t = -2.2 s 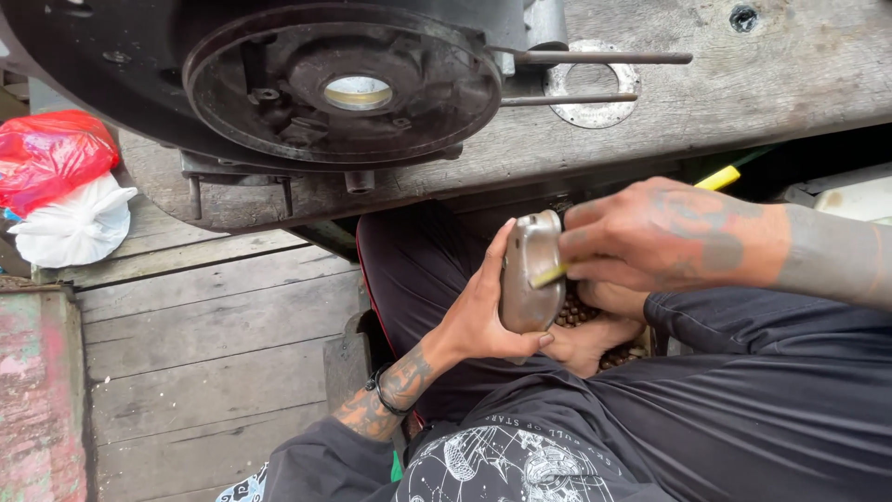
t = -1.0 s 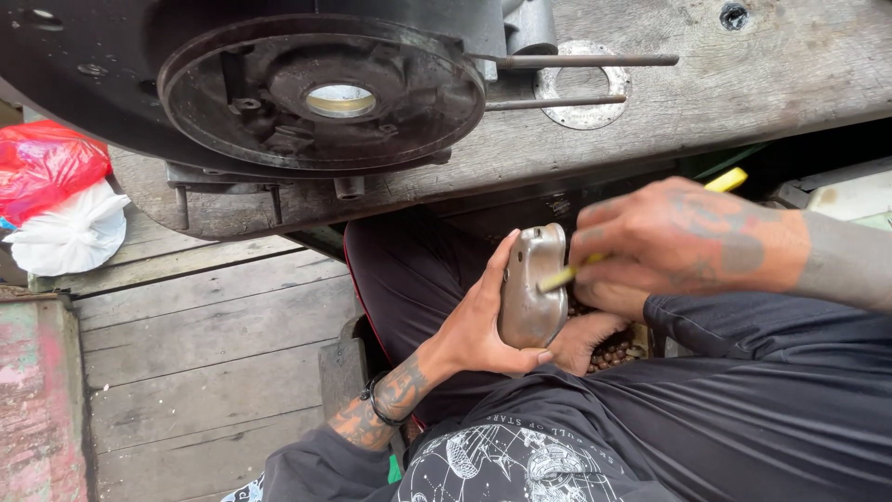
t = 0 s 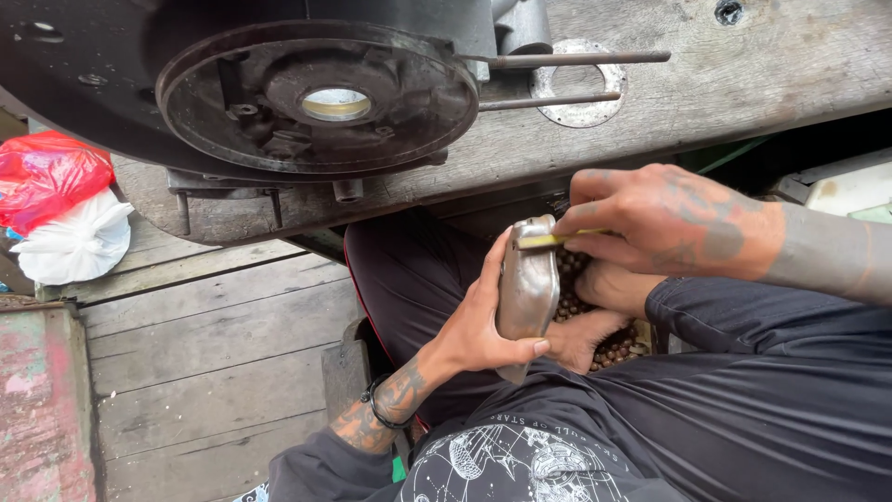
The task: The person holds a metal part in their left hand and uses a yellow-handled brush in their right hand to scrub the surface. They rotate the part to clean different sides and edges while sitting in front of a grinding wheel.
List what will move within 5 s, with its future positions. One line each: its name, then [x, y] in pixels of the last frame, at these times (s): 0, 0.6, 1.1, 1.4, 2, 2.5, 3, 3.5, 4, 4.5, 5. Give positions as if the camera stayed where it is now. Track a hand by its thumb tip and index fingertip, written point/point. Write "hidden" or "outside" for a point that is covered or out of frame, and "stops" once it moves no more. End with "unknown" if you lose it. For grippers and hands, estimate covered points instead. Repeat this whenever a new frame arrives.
silver metal cover: [528, 289] [530, 289] [533, 296] [533, 296] [534, 295] [529, 289] [531, 295] [527, 287] [529, 283] [527, 285] [544, 302]
yellow-handled brush: [542, 241] [542, 239] [544, 262] [544, 265] [537, 271] [540, 239] [542, 277] [542, 256] [545, 252] [545, 247] [538, 237]
left hand: [541, 347]/[519, 227] [543, 348]/[519, 228] [546, 354]/[522, 232] [543, 352]/[520, 230] [545, 350]/[521, 230] [541, 342]/[515, 227] [544, 348]/[519, 230] [546, 345]/[511, 225] [544, 348]/[506, 226] [539, 343]/[500, 230] [547, 346]/[527, 254]
right hand: [581, 247]/[565, 236] [583, 248]/[577, 238] [580, 274]/[561, 261] [582, 277]/[569, 265] [570, 277]/[569, 269] [572, 246]/[567, 229] [575, 281]/[566, 271] [579, 257]/[561, 246] [579, 246]/[565, 238] [589, 241]/[564, 230] [592, 235]/[578, 231]

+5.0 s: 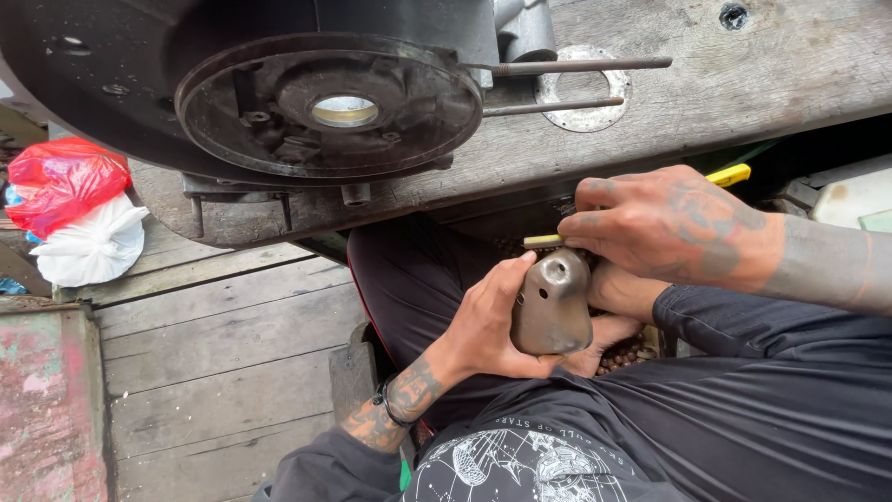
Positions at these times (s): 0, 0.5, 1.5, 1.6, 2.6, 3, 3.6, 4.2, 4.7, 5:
silver metal cover: [552, 305] [560, 304] [560, 300] [558, 297] [549, 295] [539, 294] [523, 288] [530, 293] [532, 296] [534, 301]
yellow-handled brush: [546, 241] [571, 248] [573, 256] [601, 256] [562, 225] [555, 222] [546, 261] [550, 268] [563, 255] [567, 289]
left hand: [554, 350]/[535, 257] [552, 343]/[544, 264] [543, 334]/[544, 257] [546, 334]/[540, 253] [565, 360]/[550, 255] [548, 368]/[543, 248] [530, 348]/[526, 246] [538, 350]/[531, 249] [539, 355]/[536, 252] [537, 359]/[536, 254]
right hand: [601, 239]/[586, 236] [627, 246]/[592, 234] [625, 269]/[619, 257] [647, 266]/[635, 258] [619, 276]/[611, 243] [618, 267]/[606, 236] [610, 287]/[584, 262] [605, 280]/[597, 265] [607, 259]/[588, 251] [608, 282]/[593, 277]

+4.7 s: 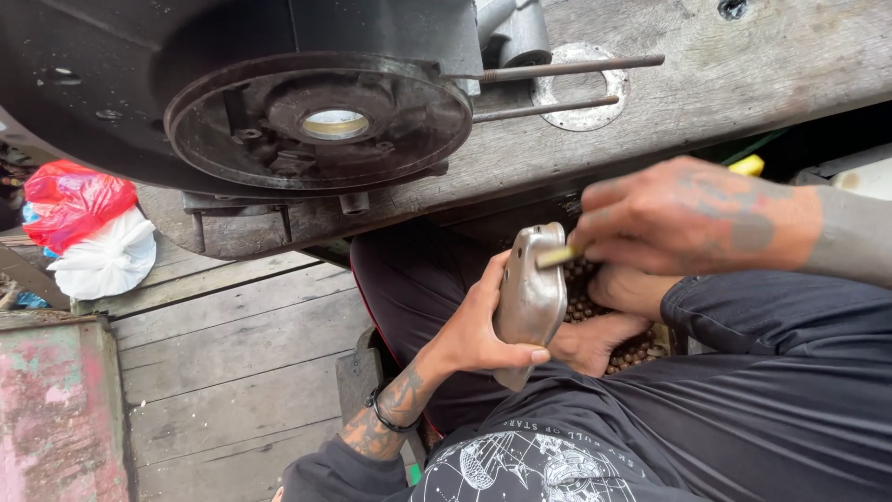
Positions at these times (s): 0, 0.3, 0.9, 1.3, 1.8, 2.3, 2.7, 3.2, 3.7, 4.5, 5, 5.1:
yellow-handled brush: [559, 255] [564, 290] [562, 274] [550, 253] [544, 271] [545, 253] [541, 237] [538, 265] [543, 252] [546, 275] [552, 252] [556, 236]
right hand: [603, 258]/[584, 250] [605, 281]/[590, 276] [609, 271]/[592, 266] [603, 252]/[575, 245] [590, 277]/[568, 265] [596, 256]/[568, 252] [587, 240]/[563, 233] [597, 273]/[564, 267] [591, 257]/[567, 248] [594, 283]/[573, 274] [601, 257]/[581, 247] [623, 260]/[585, 231]

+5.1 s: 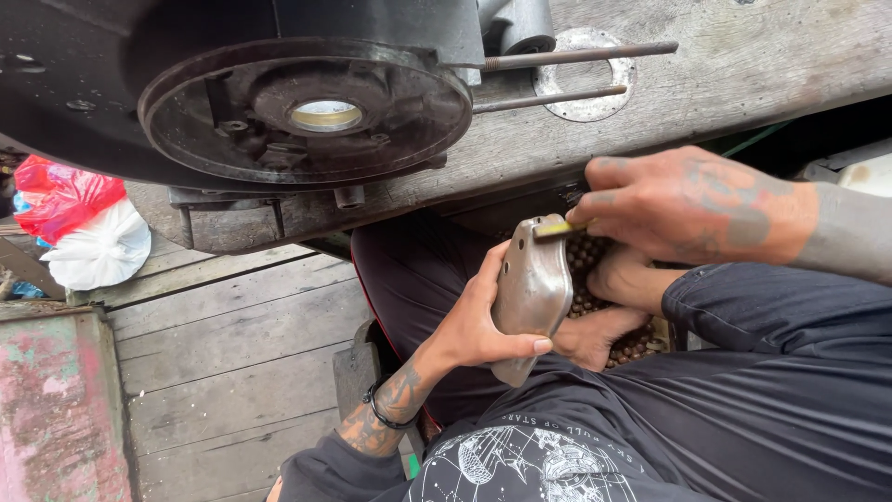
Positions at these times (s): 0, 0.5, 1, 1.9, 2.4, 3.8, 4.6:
silver metal cover: [532, 293] [536, 297] [531, 289] [532, 295] [533, 299] [502, 266] [513, 280]
yellow-handled brush: [557, 229] [555, 278] [551, 239] [547, 235] [544, 274] [570, 266] [587, 221]
left hand: [542, 347]/[528, 240] [545, 352]/[531, 244] [543, 341]/[526, 239] [539, 345]/[531, 240] [541, 350]/[532, 246] [528, 320]/[488, 216] [528, 339]/[506, 227]
right hand: [626, 253]/[587, 224] [604, 285]/[581, 272] [604, 244]/[577, 229] [614, 239]/[573, 226] [594, 281]/[572, 274] [605, 273]/[509, 241] [619, 218]/[536, 184]

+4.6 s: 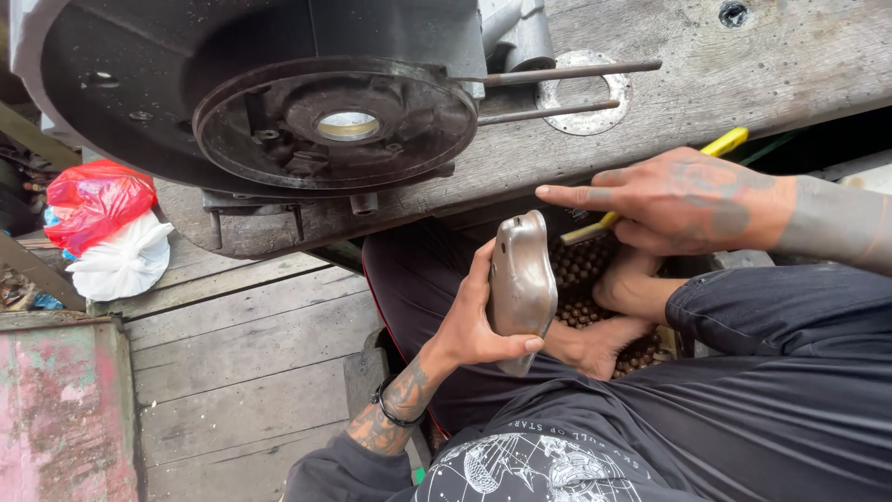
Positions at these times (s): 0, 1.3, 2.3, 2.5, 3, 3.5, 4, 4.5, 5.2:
silver metal cover: [521, 284] [561, 329] [548, 315] [549, 316] [551, 322] [549, 318] [552, 328] [553, 322] [547, 322]
yellow-handled brush: [592, 229] [588, 243] [545, 266] [555, 230] [539, 280] [547, 246] [536, 296] [549, 259] [550, 278]
left hand: [536, 342]/[514, 235] [486, 277]/[599, 286] [507, 273]/[582, 275] [504, 275]/[578, 275] [510, 275]/[587, 285] [509, 272]/[582, 277] [519, 281]/[590, 295] [520, 283]/[586, 290] [514, 280]/[582, 284]
right hand: [623, 226]/[543, 193] [558, 241]/[569, 259] [552, 264]/[566, 244] [562, 235]/[580, 222] [544, 273]/[549, 262] [558, 238]/[580, 226] [548, 283]/[553, 272] [557, 241]/[584, 235] [577, 253]/[574, 257]

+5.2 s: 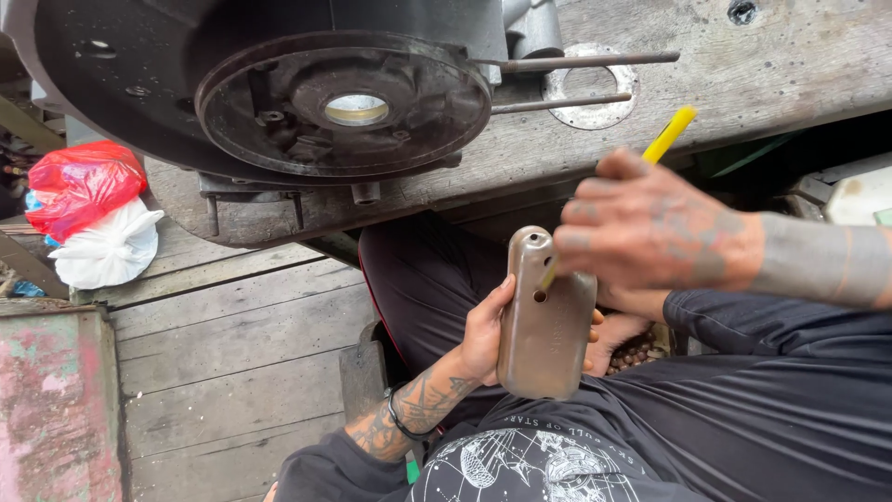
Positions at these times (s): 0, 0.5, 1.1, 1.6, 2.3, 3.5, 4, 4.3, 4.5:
yellow-handled brush: [551, 273] [556, 249] [548, 260] [543, 283] [539, 290] [542, 247] [541, 282] [545, 273] [538, 258]
left hand: [512, 275]/[581, 280] [506, 267]/[577, 272] [512, 273]/[584, 279] [516, 277]/[587, 287] [509, 276]/[579, 284] [497, 265]/[570, 268] [508, 272]/[574, 274] stops
right hand: [578, 248]/[576, 252] [572, 234]/[593, 222] [564, 248]/[584, 236] [574, 253]/[560, 256] [571, 272]/[563, 266] [558, 236]/[585, 221] [571, 259]/[570, 259] [565, 254]/[574, 249] [560, 236]/[579, 235]

